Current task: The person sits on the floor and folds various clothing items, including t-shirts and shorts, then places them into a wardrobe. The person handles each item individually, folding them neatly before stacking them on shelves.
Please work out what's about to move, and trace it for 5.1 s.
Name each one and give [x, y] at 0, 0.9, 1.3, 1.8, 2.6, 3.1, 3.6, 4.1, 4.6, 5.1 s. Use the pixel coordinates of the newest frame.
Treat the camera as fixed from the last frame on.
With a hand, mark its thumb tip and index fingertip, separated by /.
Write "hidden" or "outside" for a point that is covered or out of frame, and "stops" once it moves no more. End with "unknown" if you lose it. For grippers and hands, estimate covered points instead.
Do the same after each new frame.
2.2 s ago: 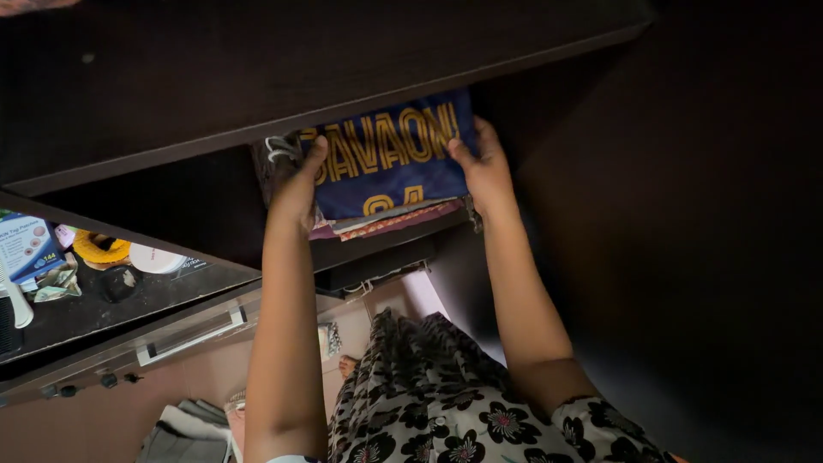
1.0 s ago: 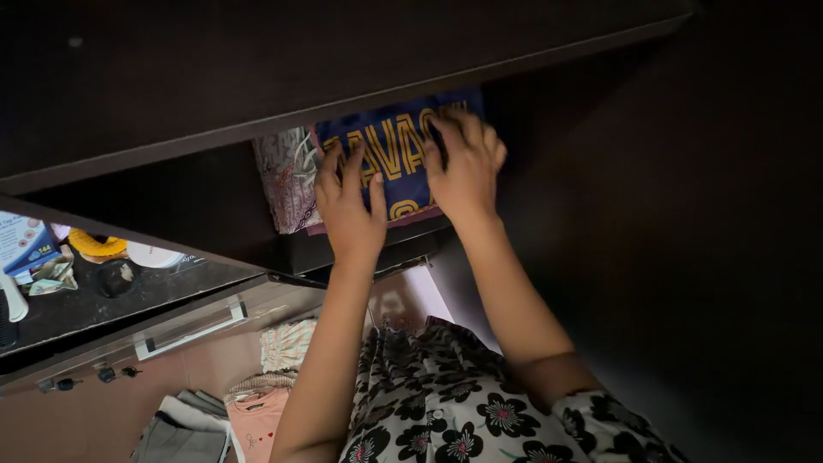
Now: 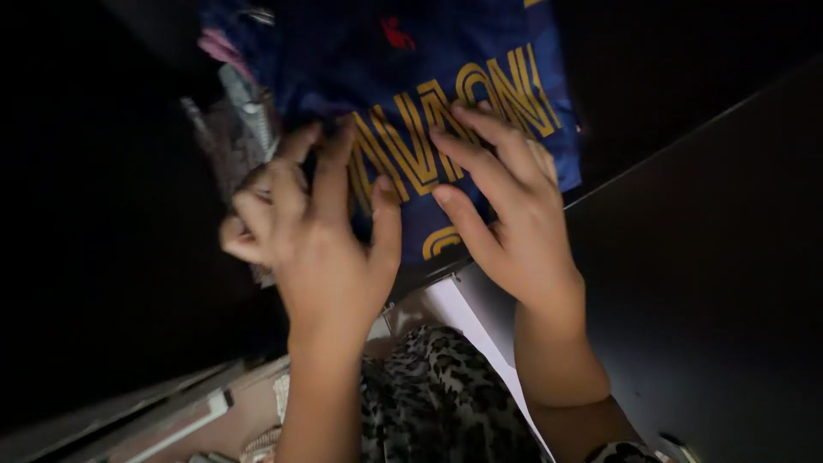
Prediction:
blue jersey with yellow lettering: [418, 116] [417, 115] [415, 173] [407, 104] [440, 192] [437, 201] [453, 193] [428, 189] [407, 220] [407, 220]
left hand: [381, 184]/[347, 130] [309, 25]/outside [374, 180]/[309, 113] [363, 170]/[327, 112] [360, 156]/[345, 141] [353, 174]/[329, 151] [393, 106]/[358, 86] [359, 167]/[342, 159] [299, 417]/[290, 375] unknown
right hand: [434, 194]/[441, 137] [437, 159]/[442, 115] [457, 111]/[476, 69] [515, 26]/[526, 4] [483, 111]/[484, 88] [503, 129]/[502, 92] [466, 83]/[493, 57] [474, 154]/[487, 90] [482, 302]/[456, 271] unknown

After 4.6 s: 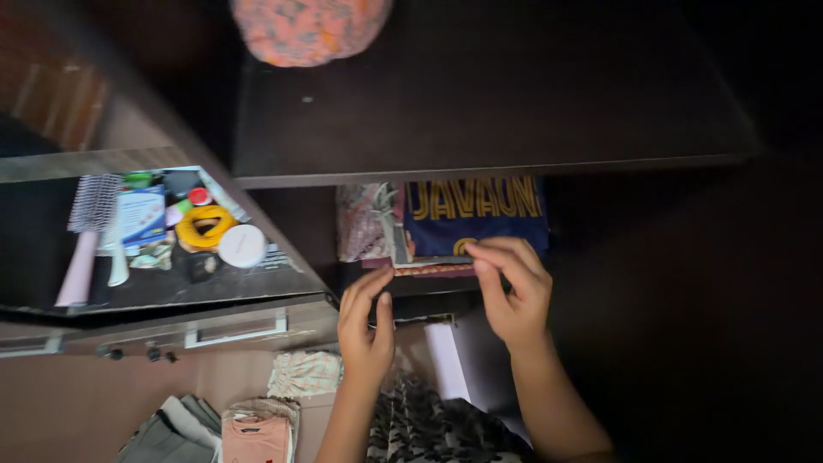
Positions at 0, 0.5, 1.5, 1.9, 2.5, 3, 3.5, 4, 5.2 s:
pink floral fabric bag: [311, 26] outside outside outside outside hidden hidden hidden hidden
left hand: [385, 294]/[389, 275] [337, 281]/[335, 239] [267, 256]/[213, 187] [334, 194]/[298, 123] [378, 191]/[392, 154] [281, 410]/[282, 399] outside outside outside
right hand: [474, 254]/[470, 240] outside [400, 76]/[379, 50] outside [507, 232]/[487, 207] [348, 374]/[340, 367] outside outside [207, 438]/[222, 425]

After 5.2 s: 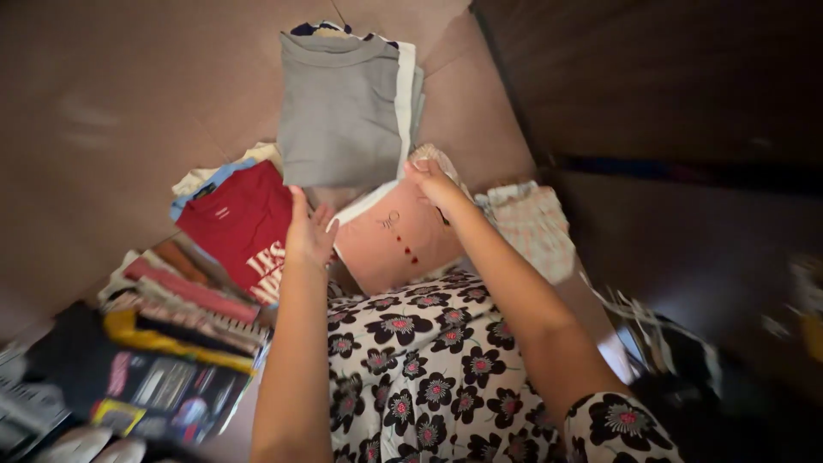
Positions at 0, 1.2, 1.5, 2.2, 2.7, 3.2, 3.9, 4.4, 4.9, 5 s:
folded grey shirt: [341, 111] [340, 111] [334, 105] [335, 117] [350, 146] [480, 392] hidden hidden hidden hidden
left hand: [290, 191]/[305, 199] [303, 140]/[303, 133] [291, 118]/[298, 109] [278, 138]/[287, 141] [304, 173]/[305, 155] [407, 380]/[397, 336] outside unknown
right hand: [406, 166]/[416, 164] [381, 147]/[393, 142] [377, 110]/[373, 103] [378, 137]/[382, 128] [401, 136]/[401, 114] [538, 373]/[541, 335] outside unknown

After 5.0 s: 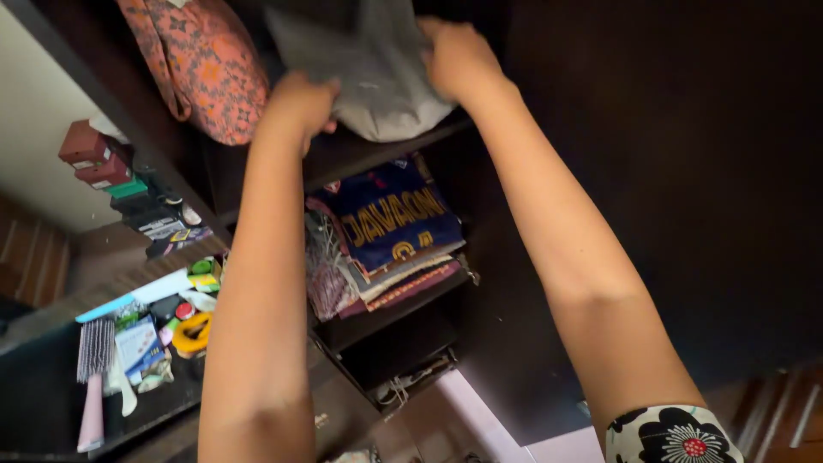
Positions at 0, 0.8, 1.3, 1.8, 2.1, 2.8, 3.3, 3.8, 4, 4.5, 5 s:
left hand: [337, 80]/[313, 76] [372, 113]/[351, 90] [372, 108]/[349, 85] [358, 120]/[353, 108] [356, 122]/[347, 103] [358, 116]/[345, 94] [307, 379]/[306, 354] outside outside outside outside
right hand: [431, 52]/[424, 20] [390, 91]/[389, 74] [397, 114]/[403, 70] [407, 102]/[395, 77] [408, 101]/[395, 79] [409, 102]/[396, 74] [351, 305]/[341, 306] outside outside outside outside

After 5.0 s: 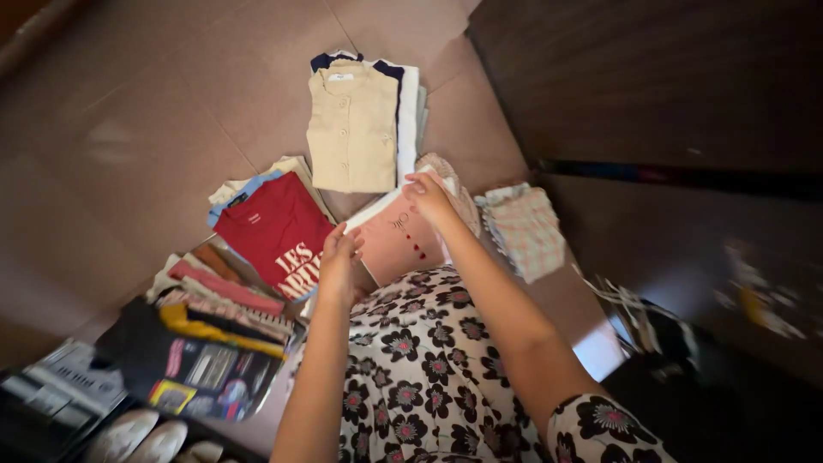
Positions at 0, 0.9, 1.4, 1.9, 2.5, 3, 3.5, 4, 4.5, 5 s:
folded clothes stack topped by a beige cardigan: [363, 125] [360, 130] [368, 119] [369, 123] [366, 124] [372, 118] [366, 133] [365, 132] [391, 141] outside
left hand: [348, 236]/[345, 226] [315, 164]/[328, 156] [335, 157]/[338, 152] [314, 169]/[332, 167] [307, 159]/[316, 156] [334, 145]/[324, 146] [312, 135]/[330, 135] [350, 140]/[332, 137] [379, 166]/[345, 135] outside
right hand: [406, 189]/[408, 179] [365, 142]/[372, 125] [395, 135]/[398, 122] [393, 129]/[404, 133] [390, 134]/[393, 143] [397, 121]/[397, 127] [411, 103]/[396, 112] [399, 126]/[391, 125] [435, 161]/[441, 142] outside/[692, 418]

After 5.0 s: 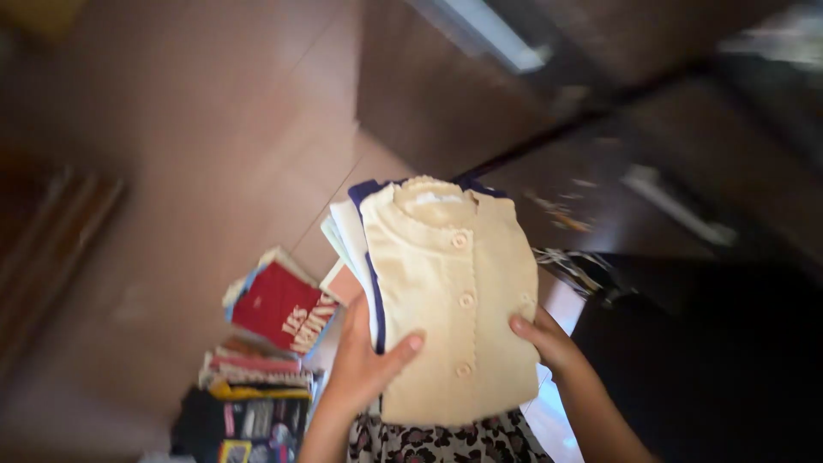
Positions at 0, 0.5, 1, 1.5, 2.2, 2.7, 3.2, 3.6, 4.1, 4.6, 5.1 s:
folded clothes stack topped by a beige cardigan: [444, 302] outside outside hidden hidden hidden hidden hidden hidden hidden hidden
left hand: [421, 336]/[390, 287] outside outside unknown
right hand: [512, 318]/[503, 294] outside outside unknown

